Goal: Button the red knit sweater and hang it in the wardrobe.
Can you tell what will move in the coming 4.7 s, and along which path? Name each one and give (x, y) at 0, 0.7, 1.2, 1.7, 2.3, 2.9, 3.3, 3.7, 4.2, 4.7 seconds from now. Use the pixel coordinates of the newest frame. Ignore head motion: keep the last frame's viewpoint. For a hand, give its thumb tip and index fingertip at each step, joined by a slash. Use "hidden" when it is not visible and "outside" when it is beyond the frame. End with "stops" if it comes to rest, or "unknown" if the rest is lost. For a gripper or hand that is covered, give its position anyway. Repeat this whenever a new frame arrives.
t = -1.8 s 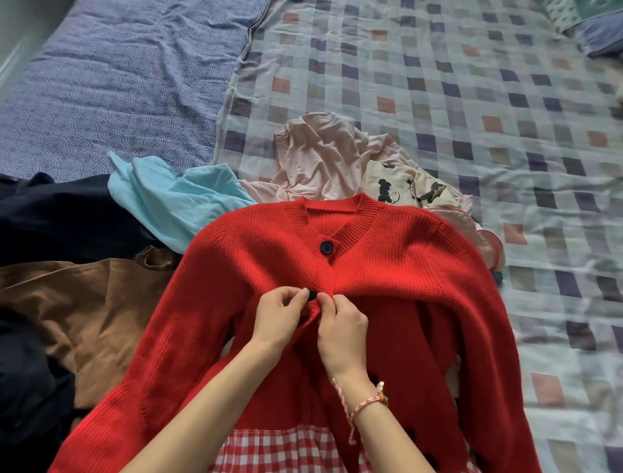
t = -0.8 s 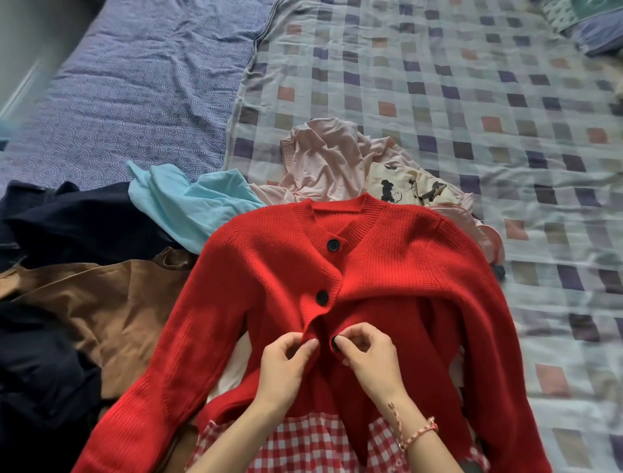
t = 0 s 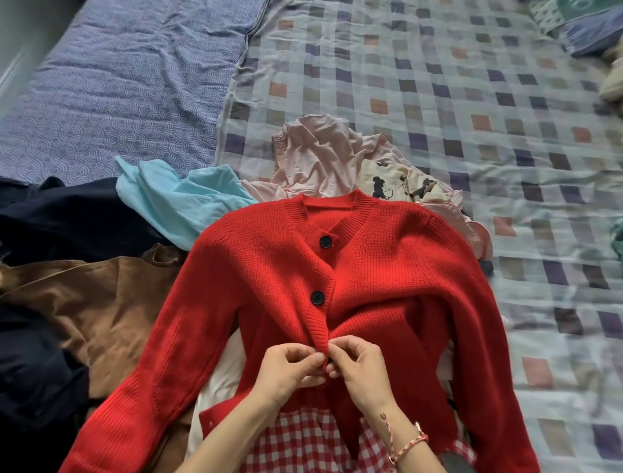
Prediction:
red knit sweater: (326, 312) (329, 310) (328, 313) (327, 321) (338, 336) (340, 335) (340, 333) (339, 332) (332, 331) (331, 325)
left hand: (323, 358)/(323, 361) (314, 341)/(313, 345) (297, 397)/(294, 385) (304, 395)/(314, 400) (320, 412)/(341, 398) (341, 414)/(341, 422) (334, 411)/(336, 415) (326, 398)/(332, 410) (305, 380)/(306, 391) (308, 439)/(306, 453)
right hand: (328, 346)/(322, 351) (334, 345)/(334, 353) (377, 414)/(382, 393) (350, 377)/(353, 375) (350, 397)/(349, 403) (345, 403)/(344, 412) (339, 394)/(341, 409) (343, 396)/(344, 405) (368, 417)/(364, 416) outside/(331, 451)

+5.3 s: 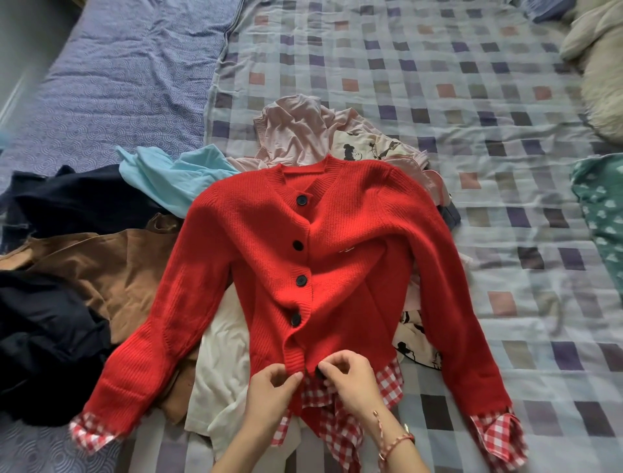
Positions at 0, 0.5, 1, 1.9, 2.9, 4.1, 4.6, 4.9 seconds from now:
red knit sweater: (311, 273) (314, 277) (315, 277) (311, 275) (308, 273) (312, 284) (311, 295) (311, 289)
left hand: (299, 374)/(302, 378) (308, 377)/(302, 399) (323, 382)/(318, 387) (310, 366)/(313, 366) (292, 346)/(294, 344) (291, 394)/(301, 390) (312, 458)/(322, 433) (285, 370)/(279, 369)
right hand: (318, 364)/(320, 367) (320, 376)/(318, 378) (325, 376)/(320, 378) (318, 363)/(312, 367) (341, 360)/(336, 361) (332, 389)/(327, 387) (358, 437)/(346, 426) (385, 388)/(374, 380)

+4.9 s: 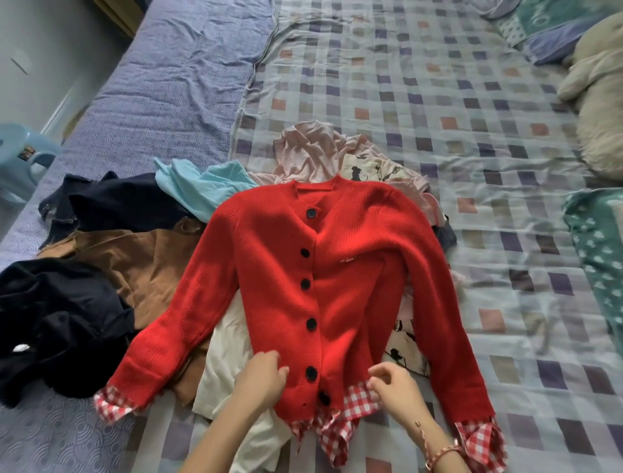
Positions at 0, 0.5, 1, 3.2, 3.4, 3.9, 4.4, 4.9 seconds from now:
red knit sweater: (313, 291) (318, 258) (316, 249) hidden hidden hidden hidden hidden
left hand: (286, 361)/(280, 361) (304, 196)/(317, 180) (276, 176)/(261, 169) unknown
right hand: (374, 384)/(365, 376) (342, 192)/(328, 181) (371, 195)/(369, 188) unknown

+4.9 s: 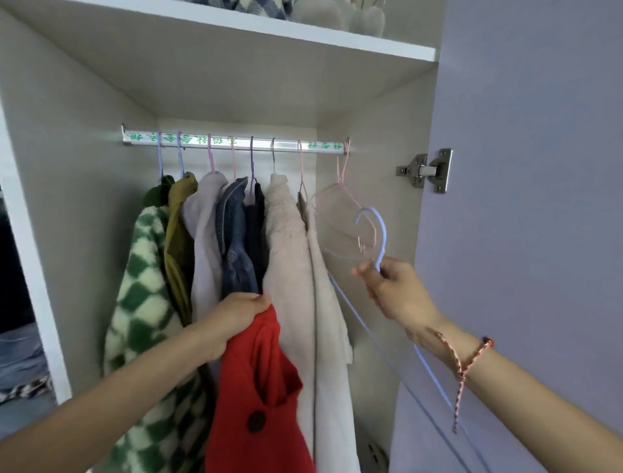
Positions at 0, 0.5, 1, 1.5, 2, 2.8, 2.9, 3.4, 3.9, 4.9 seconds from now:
red knit sweater: (256, 405) outside outside outside outside outside outside outside outside outside
light blue hanger: (389, 332) outside outside (191, 435) (151, 455) outside outside outside (110, 448) (226, 345)
left hand: (270, 296)/(277, 310) (245, 355)/(241, 378) (291, 382)/(271, 414) (171, 400)/(159, 425) (109, 437)/(100, 446) outside outside outside outside/(103, 425) (17, 404)/(19, 425)
right hand: (363, 265)/(357, 281) (352, 404)/(355, 440) (264, 421)/(266, 438) (339, 396)/(348, 398) outside (223, 472)/outside (227, 463)/(218, 469) (229, 431)/(219, 433) outside (232, 353)/(218, 353)

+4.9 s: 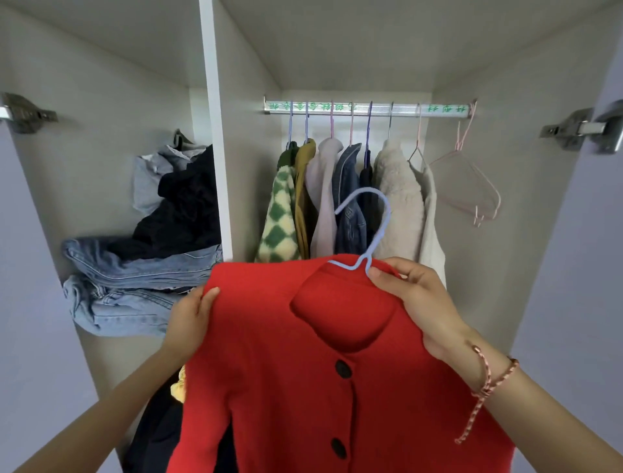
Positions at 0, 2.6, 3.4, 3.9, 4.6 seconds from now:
red knit sweater: (331, 380) (429, 230) (440, 242) stops
light blue hanger: (364, 265) (429, 133) (434, 141) stops
pink wire hanger: (462, 181) (462, 181) (461, 168) (453, 159) (453, 165)
left hand: (212, 288)/(212, 302) (416, 197)/(417, 206) (443, 183)/(452, 169) (430, 182)/(443, 175) (431, 176)/(445, 167)
right hand: (368, 272)/(359, 270) (426, 146)/(425, 151) (468, 161)/(468, 159) (465, 148)/(463, 145) (447, 146)/(450, 146)

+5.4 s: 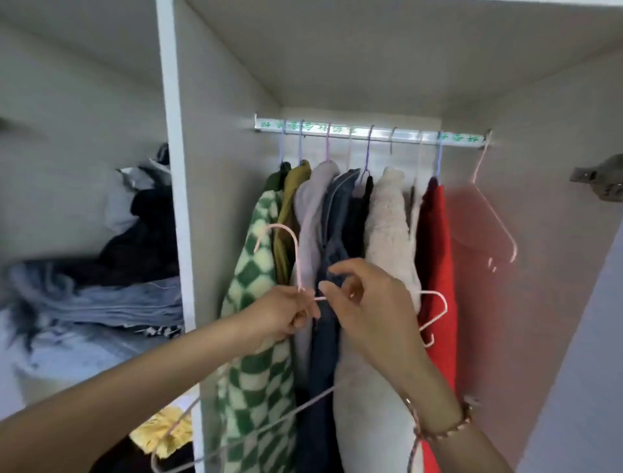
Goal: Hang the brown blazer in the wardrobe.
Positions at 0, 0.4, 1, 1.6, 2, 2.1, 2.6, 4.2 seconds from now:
pink wire hanger: (302, 346) outside hidden hidden hidden hidden hidden hidden
left hand: (300, 294)/(302, 317) outside unknown
right hand: (302, 284)/(308, 275) outside unknown

